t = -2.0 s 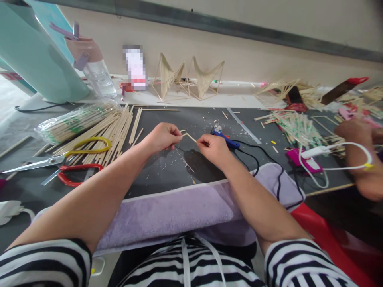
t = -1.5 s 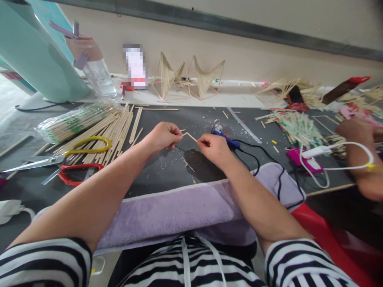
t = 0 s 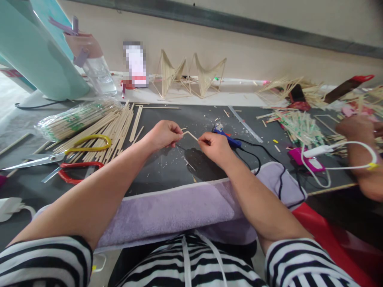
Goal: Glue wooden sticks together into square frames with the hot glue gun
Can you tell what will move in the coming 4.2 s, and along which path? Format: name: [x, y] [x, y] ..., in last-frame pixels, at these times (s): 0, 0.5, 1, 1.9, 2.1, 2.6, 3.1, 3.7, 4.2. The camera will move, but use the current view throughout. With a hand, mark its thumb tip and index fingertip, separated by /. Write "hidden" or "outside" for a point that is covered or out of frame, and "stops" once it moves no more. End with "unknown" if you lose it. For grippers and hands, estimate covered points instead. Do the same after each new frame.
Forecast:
wooden frame stick: [183, 134] [182, 134] [182, 133] [182, 134] [182, 134] [182, 134] [167, 145] [172, 141] [173, 141]
wooden frame stick: [197, 140] [197, 140] [197, 140] [198, 140] [198, 140] [197, 140] [198, 142] [197, 144] [201, 152]
right hand: [200, 142]/[197, 145] [201, 142]/[198, 145] [200, 142]/[198, 145] [200, 142]/[198, 145] [200, 142]/[198, 145] [200, 143]/[198, 145] [200, 143]/[198, 145] [197, 146]/[195, 146] [194, 147]/[188, 144]

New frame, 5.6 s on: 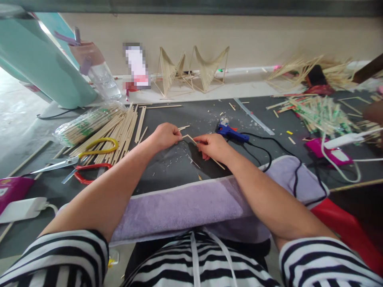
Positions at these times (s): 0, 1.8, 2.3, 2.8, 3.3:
wooden frame stick: [174, 141] [165, 145] stops
blue hot glue gun: [231, 133] [225, 131] [232, 120] [235, 112] [233, 111]
single wooden stick: [164, 106] [162, 104] [156, 109] [167, 130] [142, 121]
pair of wooden sticks: [183, 128] [183, 128] [183, 128] [171, 133] [147, 124]
left hand: [181, 138]/[180, 141] [162, 108]/[163, 108] [165, 109]/[166, 108] [165, 137]/[166, 132] [146, 127]/[144, 123]
right hand: [196, 146]/[188, 143] [233, 136]/[227, 126] [233, 131]/[233, 116] [232, 124]/[238, 108] [231, 124]/[235, 109]

